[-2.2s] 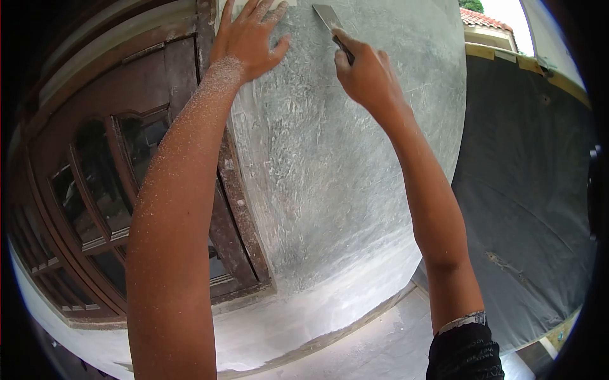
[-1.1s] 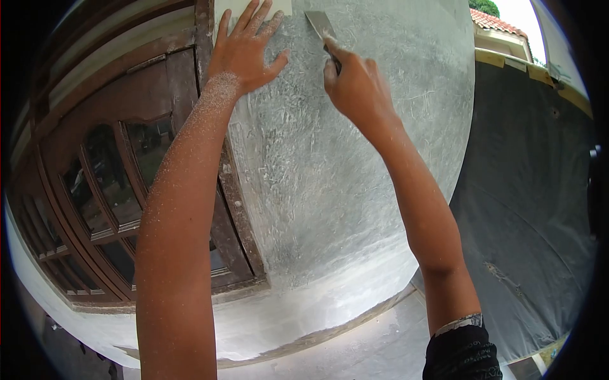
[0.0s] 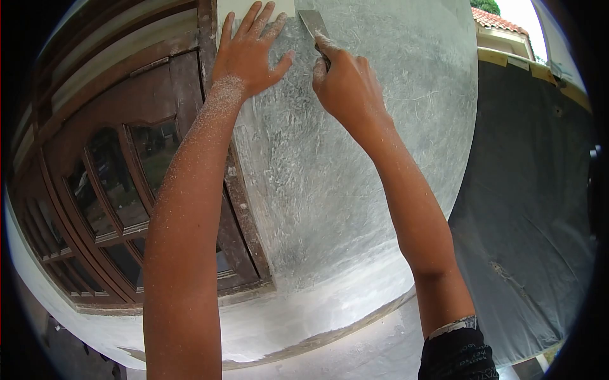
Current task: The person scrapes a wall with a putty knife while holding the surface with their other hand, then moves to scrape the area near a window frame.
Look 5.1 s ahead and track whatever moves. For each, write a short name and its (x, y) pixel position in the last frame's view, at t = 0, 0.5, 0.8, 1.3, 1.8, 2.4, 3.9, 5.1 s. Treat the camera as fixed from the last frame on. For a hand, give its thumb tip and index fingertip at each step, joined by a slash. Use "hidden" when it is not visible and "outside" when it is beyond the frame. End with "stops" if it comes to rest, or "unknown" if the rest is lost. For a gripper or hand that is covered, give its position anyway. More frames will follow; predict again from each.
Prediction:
metal putty knife with dark handle: (319, 36) (313, 13) (314, 14) (314, 13) (325, 28) (329, 27) (325, 23) (314, 8)
right hand: (323, 62)/(321, 42) (320, 41)/(316, 19) (321, 51)/(318, 30) (319, 43)/(316, 18) (333, 57)/(328, 34) (335, 51)/(329, 32) (330, 52)/(327, 33) (322, 35)/(318, 14)

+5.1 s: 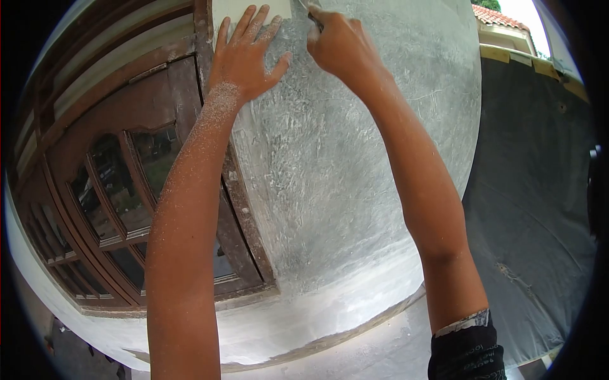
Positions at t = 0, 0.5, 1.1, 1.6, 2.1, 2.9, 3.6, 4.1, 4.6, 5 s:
metal putty knife with dark handle: (309, 9) (312, 27) (307, 7) (309, 11) outside (306, 0) outside (313, 17) outside (316, 3)
right hand: (318, 35)/(314, 14) (317, 58)/(313, 33) (314, 27)/(310, 7) (315, 42)/(313, 20) (309, 11)/(313, 4) (313, 23)/(309, 7) (316, 17)/(311, 0) (320, 48)/(315, 24) (317, 18)/(313, 1) (323, 23)/(318, 4)

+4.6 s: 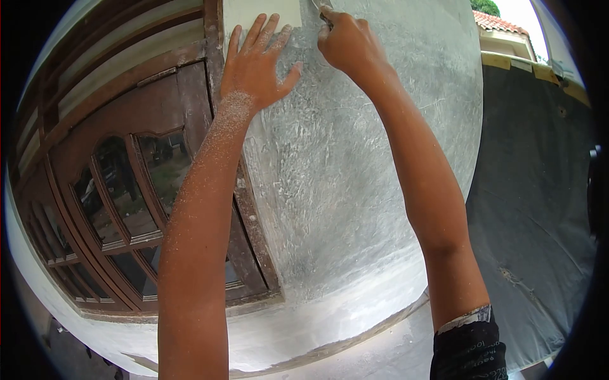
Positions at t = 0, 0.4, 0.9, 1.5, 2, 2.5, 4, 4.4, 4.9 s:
metal putty knife with dark handle: (324, 9) (326, 12) (337, 33) (331, 19) (331, 28) (324, 9) (336, 14) (337, 18) (331, 10)
right hand: (328, 28)/(323, 10) (333, 33)/(328, 14) (346, 62)/(338, 37) (340, 41)/(335, 23) (339, 56)/(331, 31) (330, 34)/(326, 15) (343, 38)/(339, 21) (345, 41)/(340, 21) (339, 40)/(332, 15)

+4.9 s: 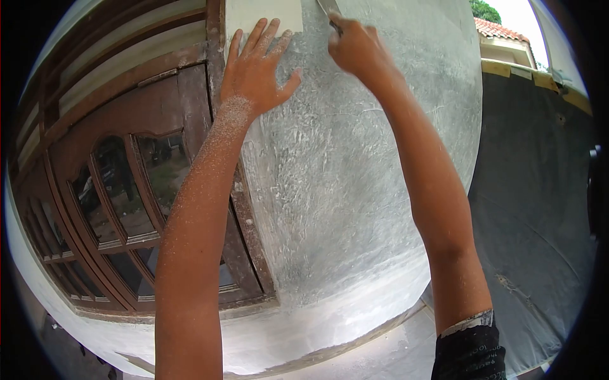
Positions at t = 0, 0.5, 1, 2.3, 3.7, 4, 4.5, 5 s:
metal putty knife with dark handle: (333, 15) (331, 14) (333, 24) hidden (324, 54) (323, 44) (317, 74) (311, 76)
right hand: (340, 45)/(333, 20) (336, 28)/(330, 10) (338, 46)/(332, 23) (326, 28)/(327, 12) (328, 84)/(327, 60) (326, 70)/(325, 44) (324, 108)/(318, 77) (317, 112)/(314, 83)

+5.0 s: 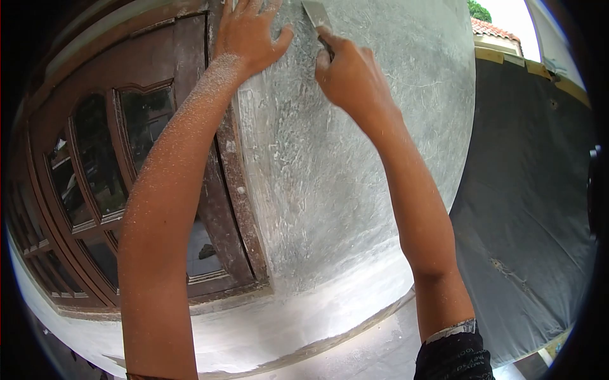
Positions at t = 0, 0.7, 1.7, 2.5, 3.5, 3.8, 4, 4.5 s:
metal putty knife with dark handle: (322, 27) (315, 30) (311, 16) (310, 29) (308, 18) (306, 9) (304, 21) (300, 13)
left hand: (283, 29)/outside (281, 27)/outside (278, 25)/outside (275, 20)/outside (273, 18)/outside (269, 19)/outside stops
right hand: (327, 61)/(322, 36) (319, 60)/(317, 33) (315, 43)/(317, 22) (316, 58)/(312, 32) (315, 50)/(311, 23) (309, 39)/(307, 13) (309, 50)/(305, 22) (307, 45)/(303, 17)

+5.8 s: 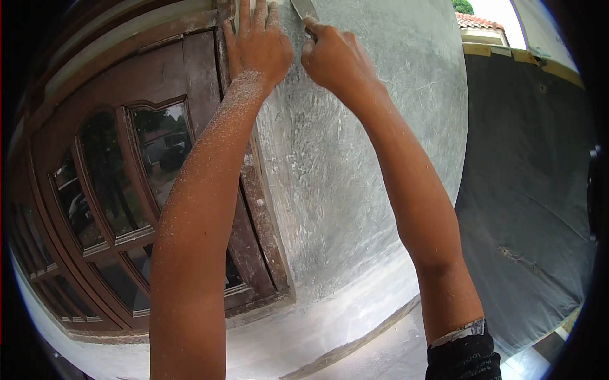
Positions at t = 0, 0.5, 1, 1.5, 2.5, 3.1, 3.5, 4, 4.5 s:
metal putty knife with dark handle: (308, 17) (312, 28) (311, 18) (306, 3) outside outside outside outside (310, 3)
right hand: (316, 46)/(313, 27) (319, 54)/(314, 33) (319, 55)/(312, 33) (313, 34)/(305, 13) (312, 20)/outside (313, 22)/(306, 3) (309, 8)/outside (310, 4)/outside (318, 30)/(311, 10)

